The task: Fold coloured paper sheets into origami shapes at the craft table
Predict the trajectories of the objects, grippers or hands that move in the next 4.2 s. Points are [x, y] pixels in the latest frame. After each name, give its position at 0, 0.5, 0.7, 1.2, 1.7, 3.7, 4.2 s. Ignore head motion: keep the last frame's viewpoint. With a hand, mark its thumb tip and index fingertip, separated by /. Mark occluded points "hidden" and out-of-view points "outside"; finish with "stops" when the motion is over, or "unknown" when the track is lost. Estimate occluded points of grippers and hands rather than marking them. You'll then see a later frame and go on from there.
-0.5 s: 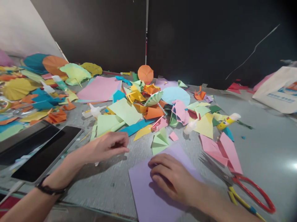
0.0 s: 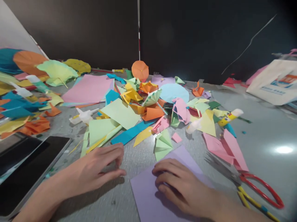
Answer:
purple paper sheet: [169, 191] [169, 191] [169, 191] [169, 191] [169, 191] hidden [161, 163]
left hand: [124, 169]/[116, 169] [126, 168]/[122, 172] [126, 168]/[123, 172] [126, 169]/[127, 174] unknown

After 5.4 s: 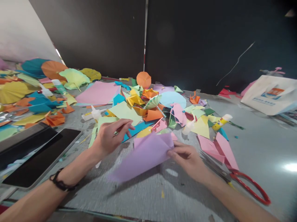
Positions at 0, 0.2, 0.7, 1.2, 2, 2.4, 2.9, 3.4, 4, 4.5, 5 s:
purple paper sheet: [145, 155] [147, 146] [143, 167] [153, 172] [153, 172] [154, 173] [151, 172] [151, 174] [150, 183] [150, 186] [149, 185]
right hand: [167, 153]/[165, 161] [172, 145]/[168, 151] [169, 152]/[166, 155] [179, 145]/[178, 145] [183, 150]/[186, 154] [176, 153]/[174, 158] [171, 164]/[180, 162] [169, 153]/[170, 153] [166, 169]/[163, 172] [165, 169]/[163, 175] [166, 170]/[164, 176]

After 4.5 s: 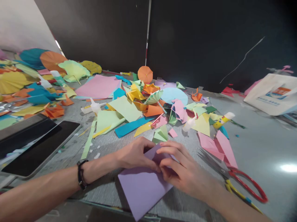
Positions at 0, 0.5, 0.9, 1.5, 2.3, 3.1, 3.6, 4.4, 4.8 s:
purple paper sheet: [148, 179] [147, 179] [146, 178] [151, 179] [151, 180] [155, 182] [157, 184] stops
left hand: [160, 171]/[153, 163] [163, 174]/[152, 163] [161, 170]/[154, 163] [156, 158]/[151, 157] [159, 156]/[150, 157] [158, 155]/[152, 158] [160, 158]/[153, 159] [160, 161]/[152, 161] [159, 161]/[155, 162]
right hand: [164, 164]/[162, 170] [165, 165]/[162, 171] [167, 165]/[163, 167] [164, 161]/[159, 162] [169, 157]/[166, 157] [171, 160]/[161, 158] [167, 165]/[159, 164] [165, 167]/[158, 167] [163, 167]/[161, 167]

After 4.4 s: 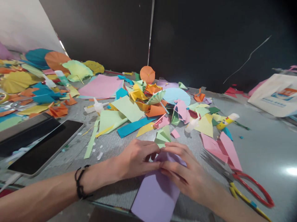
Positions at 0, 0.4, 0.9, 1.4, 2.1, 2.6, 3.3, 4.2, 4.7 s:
purple paper sheet: [160, 186] [160, 187] [159, 187] [159, 181] [162, 193] [162, 194] [171, 192] [157, 179] [157, 185]
left hand: [163, 162]/[155, 162] [162, 162]/[158, 163] [162, 161]/[155, 164] [159, 148]/[158, 153] [146, 124]/[142, 133] [148, 132]/[144, 135] [147, 135]/[148, 137] [163, 149]/[161, 140] [170, 161]/[168, 156]
right hand: [168, 168]/[161, 168] [166, 169]/[164, 168] [168, 166]/[166, 169] [170, 157]/[170, 147] [163, 169]/[163, 155] [164, 167]/[163, 156] [194, 182]/[193, 180] [186, 155]/[184, 152] [169, 156]/[170, 150]

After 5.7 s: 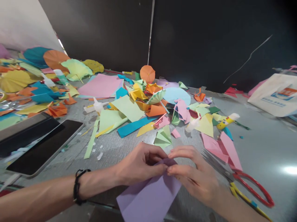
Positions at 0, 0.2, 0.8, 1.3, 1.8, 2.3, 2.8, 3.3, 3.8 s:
purple paper sheet: [151, 195] [151, 196] [149, 197] [139, 212] [134, 216] stops
left hand: [169, 171]/[171, 169] [168, 172]/[172, 170] [172, 177]/[169, 175] [166, 217]/[166, 189] [161, 217]/[162, 193] [161, 218]/[163, 196] [163, 219]/[161, 194] [161, 213]/[164, 191] [160, 217]/[162, 194]
right hand: [176, 168]/[169, 173] [177, 169]/[168, 172] [173, 174]/[171, 174] [168, 188]/[166, 191] [164, 198]/[165, 203] [163, 193]/[165, 201] [165, 194]/[163, 201] [165, 194]/[164, 204] [165, 192]/[163, 200]

